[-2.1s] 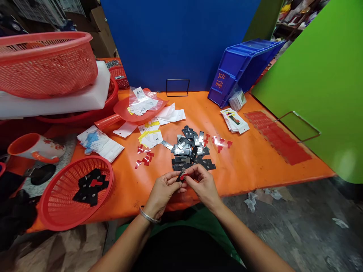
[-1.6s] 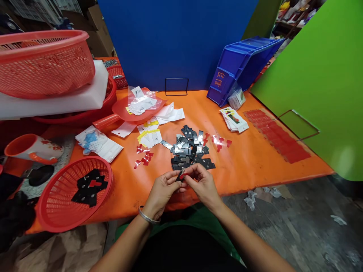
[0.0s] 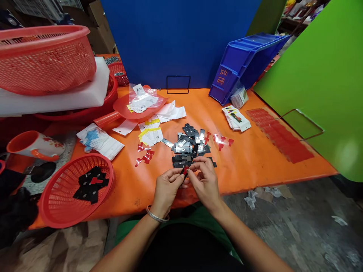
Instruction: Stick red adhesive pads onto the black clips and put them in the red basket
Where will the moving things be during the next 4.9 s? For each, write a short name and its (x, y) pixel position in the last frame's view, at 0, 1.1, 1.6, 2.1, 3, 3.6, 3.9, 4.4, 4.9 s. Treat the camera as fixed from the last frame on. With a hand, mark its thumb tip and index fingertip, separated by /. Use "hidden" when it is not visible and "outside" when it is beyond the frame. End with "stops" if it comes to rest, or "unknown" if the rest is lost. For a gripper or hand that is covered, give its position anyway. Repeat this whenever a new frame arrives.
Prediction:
black clip: (184, 172) (185, 174) (153, 173) hidden hidden hidden hidden hidden hidden
red adhesive pad: (186, 172) (187, 171) (156, 169) hidden hidden hidden hidden hidden hidden
black clip: hidden hidden hidden hidden hidden hidden (185, 138) (169, 165) (179, 172)
red adhesive pad: (221, 147) (221, 147) (221, 147) (221, 147) (226, 146) (219, 155) (210, 158) (196, 167) (182, 174)
left hand: (187, 173)/(184, 170) (188, 175)/(185, 172) (162, 178)/(160, 172) unknown
right hand: (191, 171)/(189, 171) (189, 168)/(196, 164) (202, 160)/(198, 164) (224, 146)/(222, 146) (231, 144)/(230, 146) (221, 153)/(224, 155) (209, 158)/(214, 159) (198, 165)/(204, 166) (182, 172)/(187, 172)

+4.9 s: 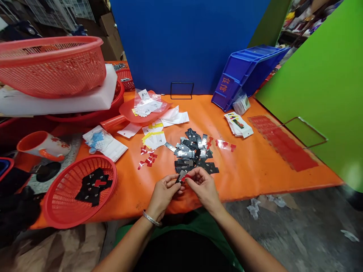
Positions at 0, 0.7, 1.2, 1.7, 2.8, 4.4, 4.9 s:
right hand: (185, 177)/(190, 177) (186, 178)/(189, 178) (186, 178)/(189, 177) (187, 177)/(190, 177) (189, 172)/(191, 175) (214, 145)/(212, 146) (213, 144)/(210, 144)

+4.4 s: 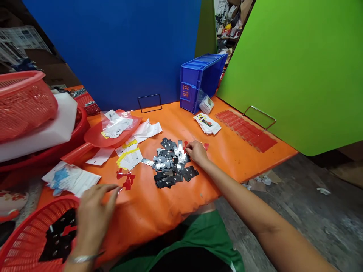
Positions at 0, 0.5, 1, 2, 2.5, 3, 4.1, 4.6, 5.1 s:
black clip: hidden hidden hidden (144, 182) (138, 194) (151, 194) (157, 195) (158, 193) (157, 190)
red adhesive pad: hidden (186, 150) (187, 151) (177, 181) (164, 194) (161, 196) (161, 196) (161, 195) (156, 194)
right hand: (188, 149)/(187, 151) (187, 148)/(185, 149) (189, 146)/(190, 147) (177, 177)/(183, 176) (164, 190)/(170, 188) (161, 194)/(167, 190) (160, 195)/(165, 191) (160, 195)/(165, 192) (163, 196)/(160, 196)

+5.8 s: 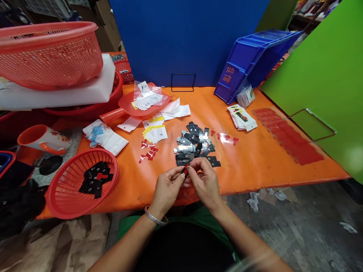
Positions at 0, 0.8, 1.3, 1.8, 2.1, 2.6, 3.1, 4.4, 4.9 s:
right hand: (190, 167)/(191, 169) (189, 166)/(196, 159) (207, 155)/(202, 158) (220, 133)/(217, 133) (216, 132)/(214, 132) (216, 132)/(215, 131) (216, 131)/(216, 130) (219, 131)/(218, 132) (218, 132)/(217, 133)

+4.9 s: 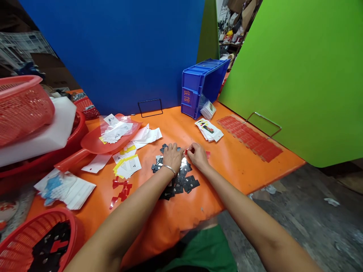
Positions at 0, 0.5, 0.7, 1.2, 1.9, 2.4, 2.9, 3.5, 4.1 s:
black clip: hidden hidden (161, 165) (156, 182) (145, 211) (127, 214) (144, 218) (155, 215) (155, 215)
red adhesive pad: (187, 152) (197, 158) (193, 180) (182, 194) (167, 210) (164, 209) (163, 211) (157, 218) (157, 218)
left hand: (186, 154)/(183, 152) (175, 147)/(174, 143) (160, 164)/(160, 164) (151, 185)/(153, 181) (143, 211)/(142, 208) (129, 213)/(126, 206) (146, 220)/(144, 218) (160, 224)/(161, 209) (162, 225)/(163, 208)
right hand: (190, 151)/(189, 152) (195, 159)/(201, 160) (193, 177)/(200, 177) (180, 194)/(187, 194) (165, 211)/(176, 208) (163, 211)/(172, 205) (161, 212)/(170, 207) (156, 216)/(164, 214) (157, 216)/(164, 215)

